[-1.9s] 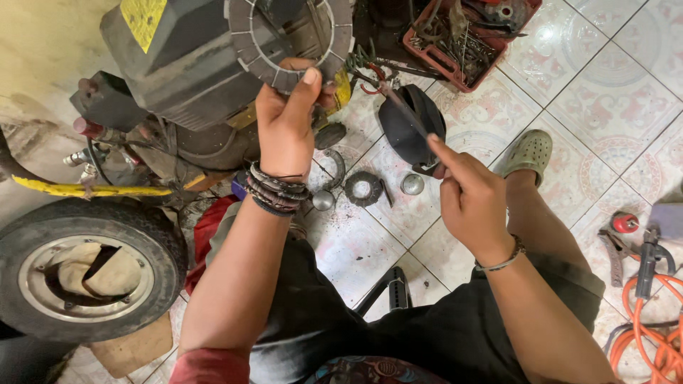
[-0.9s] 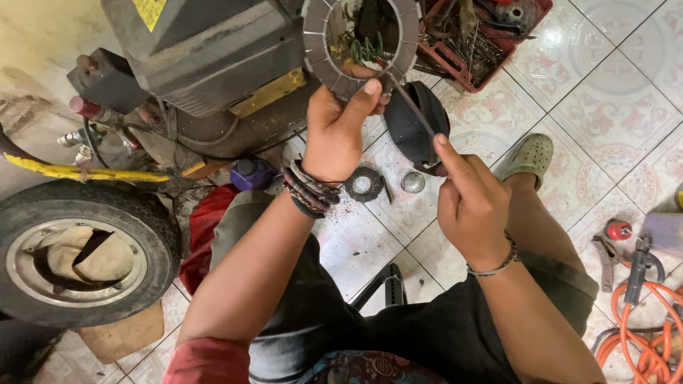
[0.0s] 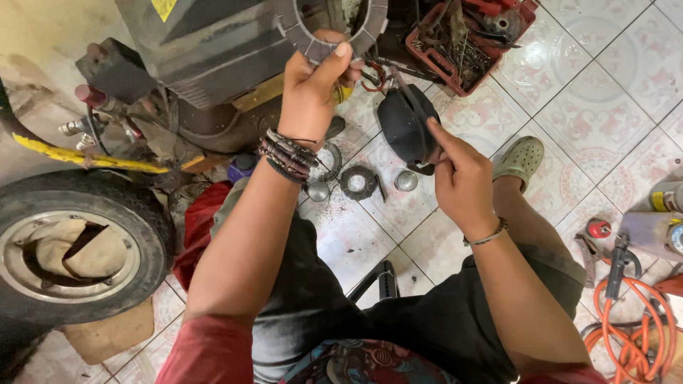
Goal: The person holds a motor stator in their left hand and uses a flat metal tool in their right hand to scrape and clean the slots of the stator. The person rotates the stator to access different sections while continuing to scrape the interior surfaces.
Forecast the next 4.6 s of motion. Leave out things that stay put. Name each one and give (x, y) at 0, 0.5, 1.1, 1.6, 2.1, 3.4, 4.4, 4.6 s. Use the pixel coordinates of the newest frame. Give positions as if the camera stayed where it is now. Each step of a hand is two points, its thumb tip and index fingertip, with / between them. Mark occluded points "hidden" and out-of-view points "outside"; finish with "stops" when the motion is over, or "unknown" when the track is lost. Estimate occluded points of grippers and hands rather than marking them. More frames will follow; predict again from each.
grey slotted metal ring (stator): (332, 11) (365, 27) (354, 44) (362, 114) (367, 73) (336, 37) (427, 113) (422, 115)
flat metal hacksaw blade: (426, 123) (432, 98) (407, 94) (400, 154) (401, 128) (448, 102) (483, 109) (477, 111)
left hand: (345, 52)/(350, 58) (369, 68)/(375, 72) (361, 80)/(367, 77) (371, 147)/(375, 141) (376, 115)/(381, 108) (346, 87)/(355, 85) (421, 149)/(423, 147) (429, 152)/(431, 150)
right hand: (447, 153)/(434, 121) (433, 129)/(437, 101) (420, 129)/(411, 94) (415, 189)/(404, 159) (429, 173)/(408, 139) (449, 147)/(456, 100) (468, 130)/(507, 93) (463, 132)/(499, 95)

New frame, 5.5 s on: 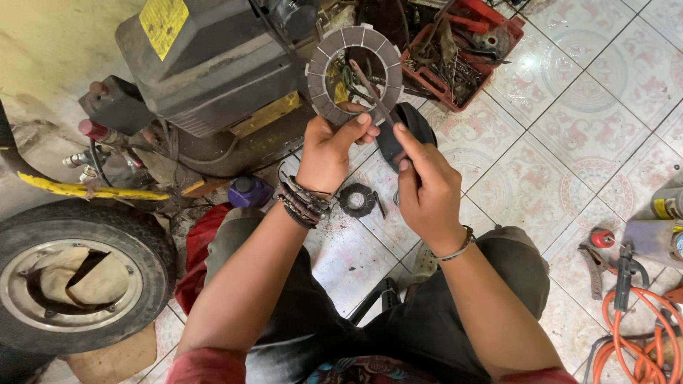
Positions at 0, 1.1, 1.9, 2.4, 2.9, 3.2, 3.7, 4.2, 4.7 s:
grey slotted metal ring (stator): (354, 78) (342, 70) (329, 61) (349, 72) (351, 74) (350, 76) (351, 76) (337, 69) (337, 64)
flat metal hacksaw blade: (395, 126) (388, 128) (391, 131) (390, 128) (388, 129) (387, 126) (386, 127) (385, 130) (381, 129)
left hand: (367, 116)/(372, 114) (355, 113)/(358, 101) (345, 106)/(349, 98) (362, 116)/(366, 107) (363, 119)/(368, 110) (363, 119)/(368, 110) (363, 119)/(367, 109) (352, 113)/(356, 103) (352, 112)/(355, 101)

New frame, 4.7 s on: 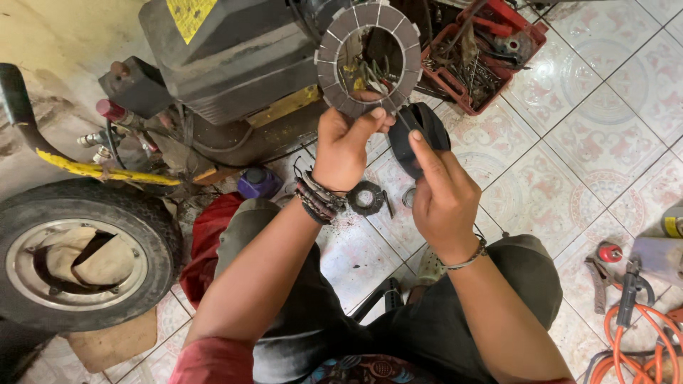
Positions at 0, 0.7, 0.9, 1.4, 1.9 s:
grey slotted metal ring (stator): (369, 61) (371, 60) (373, 60) (381, 70) (376, 68)

